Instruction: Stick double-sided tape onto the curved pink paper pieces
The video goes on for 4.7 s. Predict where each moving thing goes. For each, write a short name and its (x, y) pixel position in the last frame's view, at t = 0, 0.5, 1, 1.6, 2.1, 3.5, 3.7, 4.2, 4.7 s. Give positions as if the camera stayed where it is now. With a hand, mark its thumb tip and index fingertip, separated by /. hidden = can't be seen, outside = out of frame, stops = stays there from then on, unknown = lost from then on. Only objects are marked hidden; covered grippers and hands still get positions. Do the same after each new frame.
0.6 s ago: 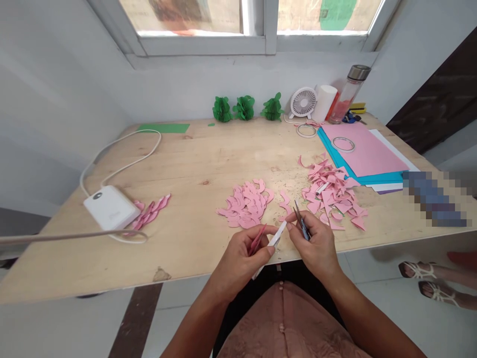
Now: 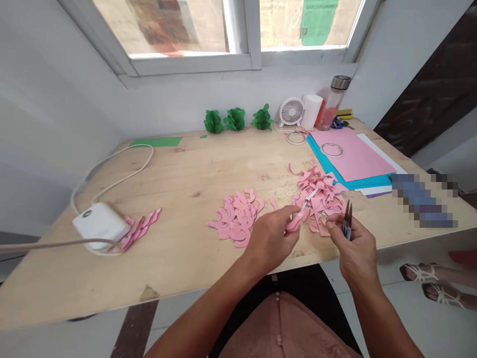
blue-handled thread snips: (347, 221) (353, 219) (350, 216) (306, 215) (294, 225) (295, 223) (297, 220) (293, 222) (294, 230)
thin roll of double-sided tape: (302, 209) (298, 203) (312, 201) (295, 204) stops
curved pink paper piece: (294, 223) hidden hidden (266, 217) (258, 219) (259, 222) (258, 223) (268, 227) (271, 228)
left hand: (293, 228)/(302, 214) (315, 209)/(316, 196) (317, 208)/(312, 198) (286, 224)/(285, 224) (278, 222)/(277, 227) (277, 225)/(279, 225) (277, 225)/(278, 215) (279, 231)/(282, 222) (281, 234)/(284, 226)
right hand: (326, 223)/(329, 219) (332, 218)/(334, 216) (329, 217)/(330, 215) (290, 221)/(291, 219) (279, 225)/(281, 224) (280, 226)/(284, 227) (283, 225)/(286, 227) (277, 229)/(279, 233) (278, 233)/(278, 237)

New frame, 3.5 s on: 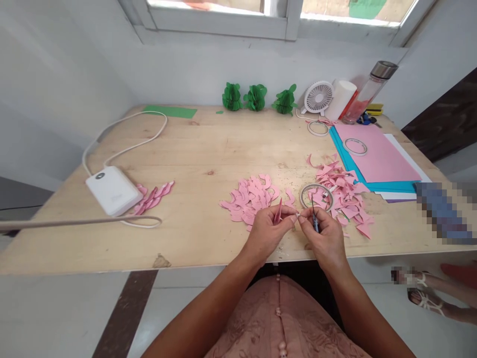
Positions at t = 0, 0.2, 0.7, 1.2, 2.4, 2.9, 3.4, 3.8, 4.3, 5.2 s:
curved pink paper piece: (279, 211) (276, 212) (285, 218) (288, 219) (291, 220) (291, 222) (288, 222) (292, 225) stops
left hand: (299, 217)/(299, 217) (297, 218)/(296, 207) (298, 223)/(300, 215) (299, 227)/(302, 219) (299, 226)/(309, 219) (297, 218)/(299, 231) (298, 216)/(296, 219) (300, 223)/(296, 227) (291, 224)/(296, 226) (292, 222)/(295, 224)
right hand: (299, 218)/(301, 220) (302, 218)/(304, 220) (299, 221)/(300, 225) (300, 225)/(298, 230) (302, 223)/(302, 227) (301, 220)/(302, 223) (298, 219)/(299, 223) (298, 221)/(298, 224) (299, 224)/(299, 225) (296, 222)/(296, 222)

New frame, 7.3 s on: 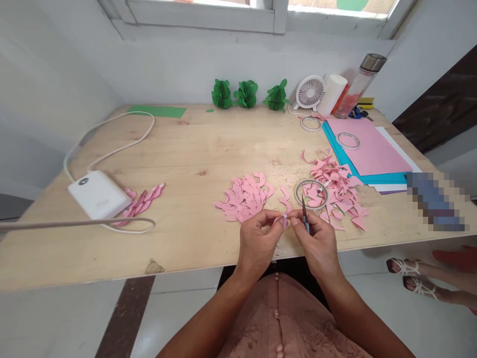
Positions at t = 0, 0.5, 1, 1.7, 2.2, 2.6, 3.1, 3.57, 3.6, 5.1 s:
blue-handled thread snips: (305, 217) (309, 214) (306, 215) (308, 213) (311, 211) (311, 211) (311, 226) (300, 231) (299, 232) (293, 232)
curved pink paper piece: (284, 220) (284, 220) (286, 231) (282, 227) (287, 222) (288, 222) (278, 208) (276, 204) (275, 204) (273, 222)
left hand: (285, 220)/(286, 221) (283, 218)/(285, 220) (289, 223)/(290, 223) (284, 221)/(282, 219) (291, 226)/(286, 221) (293, 234)/(287, 232) (284, 218)/(280, 221) (283, 217)/(278, 219) stops
right hand: (292, 218)/(288, 218) (295, 217)/(289, 216) (292, 216)/(292, 220) (293, 215)/(293, 216) (293, 214)/(298, 216) (294, 213)/(298, 215) (299, 219)/(291, 231) (291, 235)/(294, 243) (292, 236)/(293, 242) (295, 234)/(293, 237)

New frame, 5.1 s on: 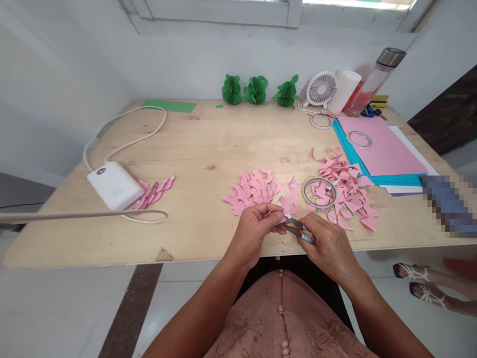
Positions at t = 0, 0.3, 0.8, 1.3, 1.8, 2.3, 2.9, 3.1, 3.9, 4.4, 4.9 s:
blue-handled thread snips: (300, 230) (299, 230) (295, 229) (293, 229) (293, 229) (307, 223) (305, 215) (308, 213) (311, 212) (311, 213) (308, 219)
curved pink paper piece: (282, 218) (281, 218) (279, 215) (272, 209) (275, 206) (279, 201) (286, 206) (289, 205) (289, 209) (286, 215) (283, 216)
right hand: (302, 232)/(300, 235) (301, 231)/(298, 234) (298, 231)/(297, 235) (297, 232)/(296, 234) (298, 232)/(297, 236) (295, 224)/(299, 234) (290, 215)/(292, 225) (292, 213)/(294, 217) (295, 213)/(298, 218) (294, 214)/(296, 217) (290, 220)/(292, 224)

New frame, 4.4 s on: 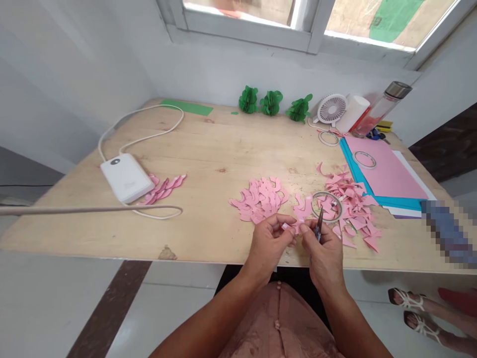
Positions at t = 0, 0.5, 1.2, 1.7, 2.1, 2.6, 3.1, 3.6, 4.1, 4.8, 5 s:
blue-handled thread snips: (319, 226) (316, 231) (322, 232) (322, 232) (318, 231) (303, 236) (300, 238) (297, 239) (320, 234) stops
curved pink paper piece: (297, 225) (296, 225) (198, 196) (189, 187) (175, 191) stops
left hand: (300, 228)/(297, 224) (301, 218)/(296, 228) (194, 199)/(194, 201) (187, 194)/(188, 195) (222, 202)/(227, 198) (294, 222)/(294, 219) (294, 222)/(296, 225) (292, 223)/(292, 230) (298, 225)/(296, 232) (303, 230)/(301, 235) (304, 233)/(303, 238)
right hand: (302, 225)/(303, 228) (299, 231)/(299, 235) (305, 233)/(303, 235) (305, 233)/(303, 234) (301, 232)/(300, 236) (298, 238)/(295, 240) (301, 240)/(296, 238) (302, 242)/(296, 241) (305, 234)/(304, 240) (302, 232)/(301, 233) (303, 234)/(304, 239)

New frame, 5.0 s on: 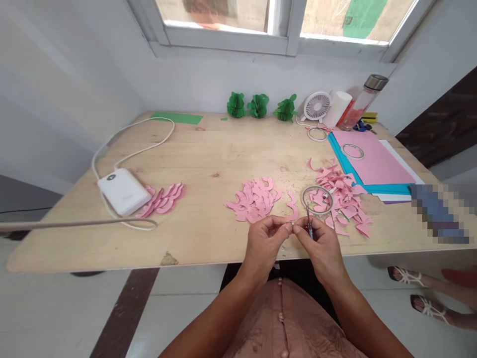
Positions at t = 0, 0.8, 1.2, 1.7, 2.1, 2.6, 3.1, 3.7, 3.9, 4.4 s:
blue-handled thread snips: (309, 223) (336, 229) (338, 223) (331, 210) (317, 209) stops
curved pink paper piece: (292, 204) (293, 201) (294, 204) (298, 211) (301, 218) (296, 213) (294, 222) (292, 225) (293, 226) (291, 222)
left hand: (294, 225)/(294, 229) (289, 218)/(290, 217) (286, 217)/(290, 218) (292, 225)/(294, 229) (290, 232)/(295, 239) (293, 220)/(293, 212) (294, 221)/(291, 225) (294, 224)/(290, 227) (297, 224)/(293, 225) (298, 220)/(297, 218)
right hand: (295, 226)/(296, 231) (318, 231)/(322, 237) (321, 224)/(324, 228) (314, 212)/(316, 217) (302, 212)/(304, 217) (298, 211)/(300, 215) (299, 207)/(301, 212) stops

